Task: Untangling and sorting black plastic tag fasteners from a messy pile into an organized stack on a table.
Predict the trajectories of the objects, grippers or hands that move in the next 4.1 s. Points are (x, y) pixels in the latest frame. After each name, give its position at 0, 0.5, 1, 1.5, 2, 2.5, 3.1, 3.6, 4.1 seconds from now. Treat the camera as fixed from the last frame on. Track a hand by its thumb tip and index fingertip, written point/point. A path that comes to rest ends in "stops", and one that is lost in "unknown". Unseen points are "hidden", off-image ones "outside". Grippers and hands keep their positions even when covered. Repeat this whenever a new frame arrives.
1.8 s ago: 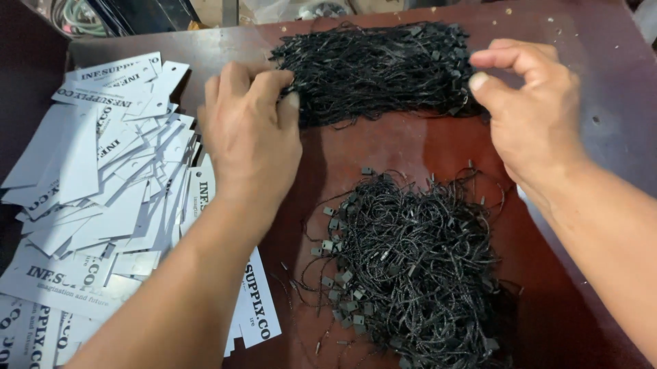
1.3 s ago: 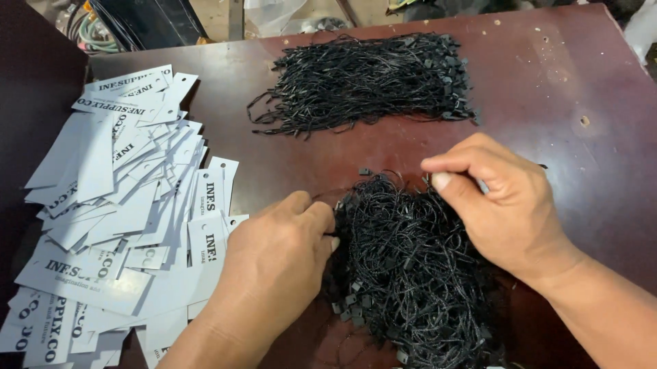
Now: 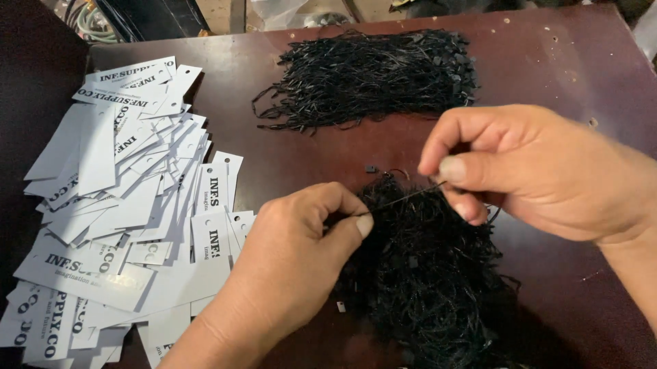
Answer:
black string tag fastener: (407, 197) (444, 146) (413, 160) (424, 161) (408, 143) (388, 79) hidden hidden hidden
left hand: (360, 222)/(364, 232) (343, 200)/(341, 209) (332, 189)/(326, 204) (353, 206)/(333, 225) (315, 167)/(310, 192) (293, 91)/(300, 93) (324, 240)/(313, 240) (318, 229)/(314, 214) (292, 212)/(280, 226)
right hand: (439, 171)/(429, 176) (522, 98)/(523, 83) (492, 121)/(484, 111) (505, 117)/(510, 99) (502, 109)/(508, 96) (465, 60)/(479, 49) (494, 68)/(494, 59) (476, 85)/(472, 76) (467, 120)/(463, 109)

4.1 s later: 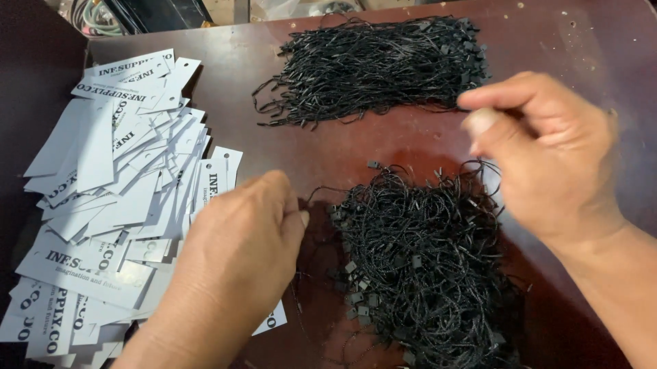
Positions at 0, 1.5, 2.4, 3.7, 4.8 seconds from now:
black string tag fastener: hidden (368, 200) (330, 215) (422, 155) (389, 110)
left hand: (289, 211)/(278, 226) (372, 222)/(356, 164) (359, 263)/(324, 174) (406, 182)/(412, 197) (296, 131)/(298, 141)
right hand: (472, 115)/(467, 104) (376, 175)/(362, 187) (326, 188)/(307, 189) (422, 105)/(438, 104) (475, 87)/(485, 73)

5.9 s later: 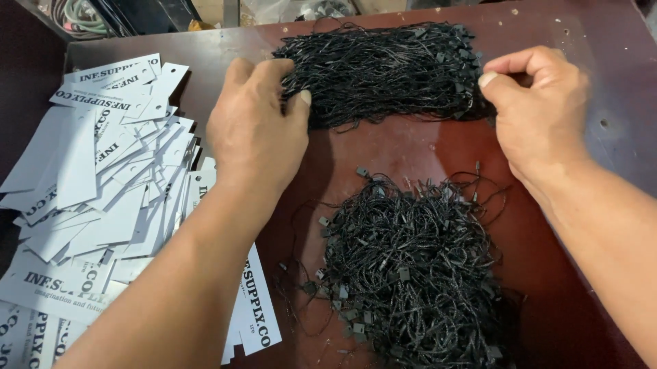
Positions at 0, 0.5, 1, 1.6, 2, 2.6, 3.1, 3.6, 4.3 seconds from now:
black string tag fastener: hidden hidden hidden (306, 226) (334, 213) (324, 218) (304, 211) (322, 194) (352, 154)
left hand: (300, 94)/(290, 69) (287, 224)/(293, 212) (308, 220)/(319, 195) (289, 230)/(303, 227) (321, 224)/(317, 229) (313, 225)/(304, 240) (267, 212)/(264, 213) (281, 210)/(287, 203) (259, 186)/(260, 207)
right hand: (487, 81)/(486, 71) (573, 96)/(578, 73) (452, 129)/(437, 118) (299, 238)/(312, 247) (339, 188)/(329, 188) (329, 189)/(334, 207) (332, 211)/(335, 226) (359, 167)/(360, 189) (445, 135)/(445, 127)

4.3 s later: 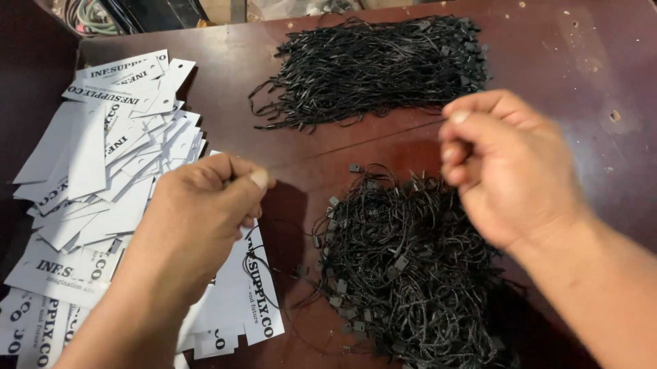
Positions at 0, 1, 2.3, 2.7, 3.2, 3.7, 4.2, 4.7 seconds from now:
black string tag fastener: hidden hidden (329, 187) (374, 156) (376, 114) (405, 74) (406, 62) (398, 65)
left hand: (264, 175)/(265, 196) (283, 135)/(296, 139) (334, 197)/(332, 172) (344, 209)/(333, 230) (282, 157)/(293, 176) (299, 91)/(302, 98) (301, 65)/(302, 75) (297, 69)/(305, 72)
right hand: (452, 127)/(452, 118) (501, 62)/(503, 47) (327, 191)/(334, 192) (404, 107)/(403, 105) (459, 67)/(472, 51) (499, 55)/(512, 45) (498, 52)/(505, 47) (490, 58)/(490, 53)

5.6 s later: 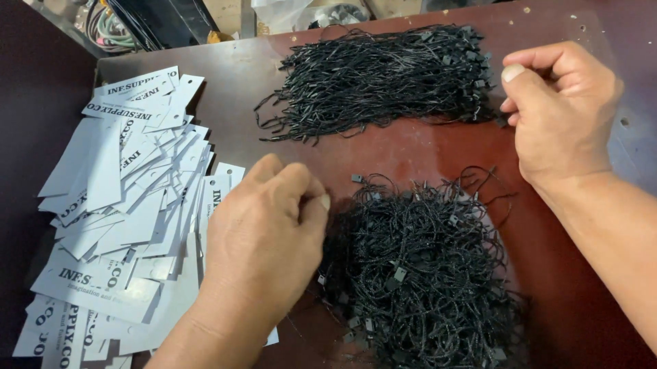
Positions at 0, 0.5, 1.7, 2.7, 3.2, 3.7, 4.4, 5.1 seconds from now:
black string tag fastener: hidden (344, 188) (405, 116) (410, 60) hidden hidden hidden hidden
black string tag fastener: hidden hidden hidden hidden hidden (324, 202) (319, 227) (391, 150)
left hand: (314, 198)/(315, 209) (332, 187)/(341, 198) (319, 162)/(324, 186) (312, 63)/(316, 70) (300, 144)/(314, 138) (299, 209)/(301, 213) (301, 234)/(307, 171) (333, 201)/(330, 223)
right hand: (512, 69)/(509, 64) (345, 199)/(333, 195) (483, 61)/(488, 62) (505, 53)/(509, 51) (487, 63)/(484, 57) (335, 206)/(323, 204) (317, 227)/(330, 230) (451, 93)/(449, 100)

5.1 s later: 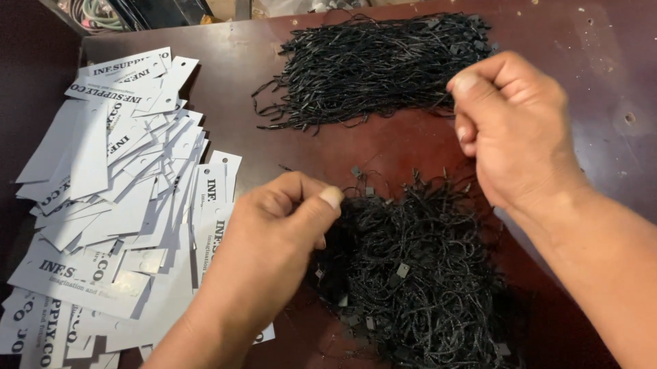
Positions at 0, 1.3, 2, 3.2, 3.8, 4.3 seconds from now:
black string tag fastener: (396, 141) (401, 71) (398, 74) hidden hidden hidden
black string tag fastener: hidden hidden hidden hidden (327, 203) (370, 175)
left hand: (335, 195)/(331, 217) (297, 78)/(304, 91) (299, 83)/(305, 87) (275, 236)/(262, 242) (310, 202)/(301, 211) (368, 162)/(351, 146)
right hand: (459, 84)/(457, 91) (501, 59)/(510, 52) (495, 63)/(492, 68) (525, 51)/(516, 52) (467, 87)/(455, 77) (365, 183)/(372, 179)

